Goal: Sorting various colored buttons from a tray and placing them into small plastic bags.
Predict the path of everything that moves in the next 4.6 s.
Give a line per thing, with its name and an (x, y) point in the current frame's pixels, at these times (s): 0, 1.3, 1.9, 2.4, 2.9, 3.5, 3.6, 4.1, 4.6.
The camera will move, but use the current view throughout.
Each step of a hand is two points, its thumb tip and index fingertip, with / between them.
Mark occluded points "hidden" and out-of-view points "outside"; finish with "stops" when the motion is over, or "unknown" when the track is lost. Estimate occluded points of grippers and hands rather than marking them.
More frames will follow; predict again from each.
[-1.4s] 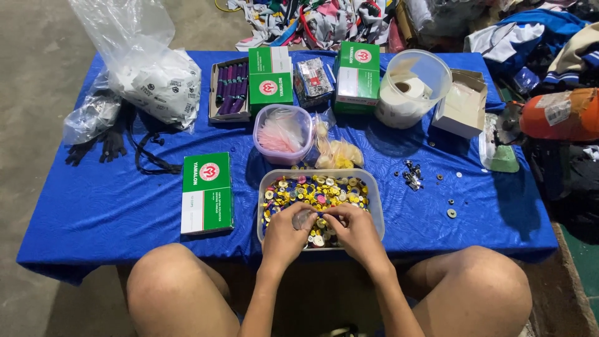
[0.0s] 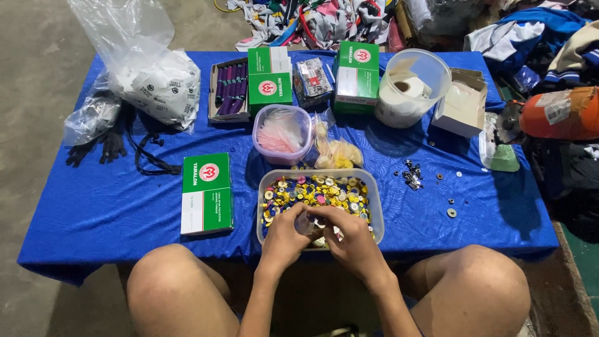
small clear plastic bag: (308, 224) (290, 146) (276, 138) (290, 156) (309, 170) (294, 161) (293, 164) (291, 160) (271, 134)
left hand: (324, 231)/(314, 217) (315, 158)/(304, 140) (296, 142)/(295, 130) (304, 159)/(304, 150) (317, 182)/(326, 170) (312, 169)/(315, 165) (307, 174)/(311, 167) (306, 168)/(309, 165) (273, 123)/(284, 139)
right hand: (327, 231)/(309, 208) (312, 219)/(311, 213) (297, 228)/(297, 229) (321, 183)/(313, 180) (325, 163)/(316, 156) (309, 159)/(297, 143) (305, 163)/(300, 153) (311, 155)/(298, 136) (288, 216)/(297, 222)

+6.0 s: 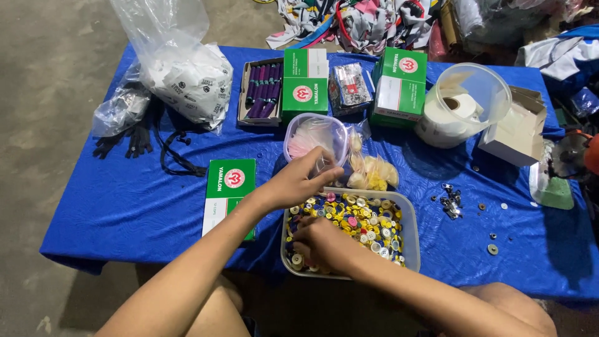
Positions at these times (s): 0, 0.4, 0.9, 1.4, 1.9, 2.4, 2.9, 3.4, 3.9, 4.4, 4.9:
small clear plastic bag: (324, 168) (315, 172) (336, 201) (331, 197) (334, 198) (335, 201) (339, 202) (333, 197) (332, 189) (326, 168) (327, 173)
dark blue button: hidden (332, 203) (346, 199) hidden hidden hidden hidden hidden hidden hidden hidden
left hand: (342, 172)/(334, 171) (330, 182)/(326, 174) (347, 217)/(348, 204) (344, 215)/(346, 198) (344, 217)/(350, 201) (346, 223)/(353, 206) (354, 227)/(355, 211) (345, 218)/(345, 201) (349, 202)/(349, 193) (339, 161)/(341, 170) (346, 173)/(345, 181)
right hand: (292, 243)/(303, 252) (338, 209)/(331, 206) (353, 204)/(347, 199) (352, 201)/(344, 190) (348, 205)/(347, 196) (347, 202)/(356, 210) (352, 193)/(364, 211) (371, 200)/(350, 191) (374, 200)/(363, 198) (306, 252)/(295, 239) (296, 249)/(296, 245)

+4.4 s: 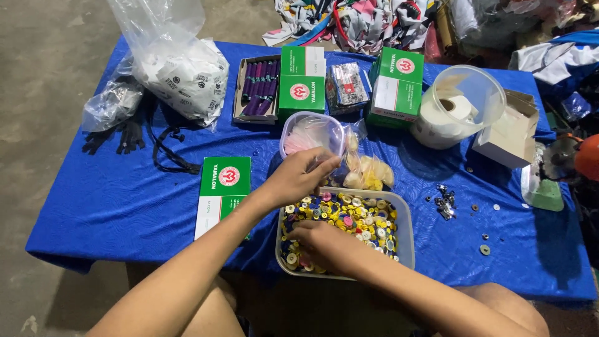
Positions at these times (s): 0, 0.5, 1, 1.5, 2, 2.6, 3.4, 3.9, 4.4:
small clear plastic bag: (323, 167) (324, 172) (321, 173) (321, 181) (317, 178) (317, 177) (332, 196) stops
left hand: (336, 160)/(339, 168) (343, 171)/(342, 180) (338, 171)/(341, 179) (341, 205)/(341, 189) (339, 195)/(342, 185) (345, 189)/(349, 181) (348, 214)/(345, 199) (349, 214)/(347, 204) (353, 214)/(347, 206)
right hand: (302, 251)/(290, 238) (291, 248)/(291, 244) (289, 246)/(287, 244) (340, 202)/(336, 194) (346, 195)/(333, 191) (348, 193)/(335, 183) (349, 195)/(344, 180) (343, 202)/(339, 186) (359, 200)/(341, 184)

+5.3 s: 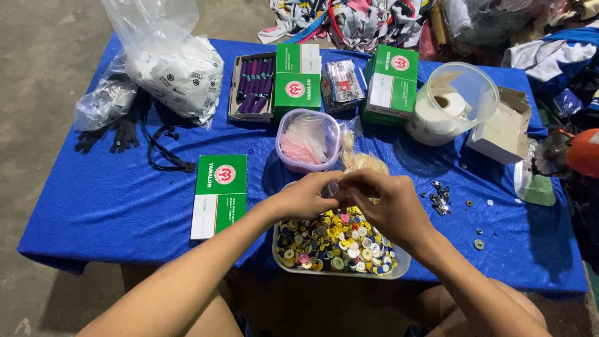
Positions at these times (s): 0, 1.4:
left hand: (335, 201)/(357, 187) (342, 213)/(339, 200)
right hand: (353, 191)/(339, 178) (341, 188)/(337, 187)

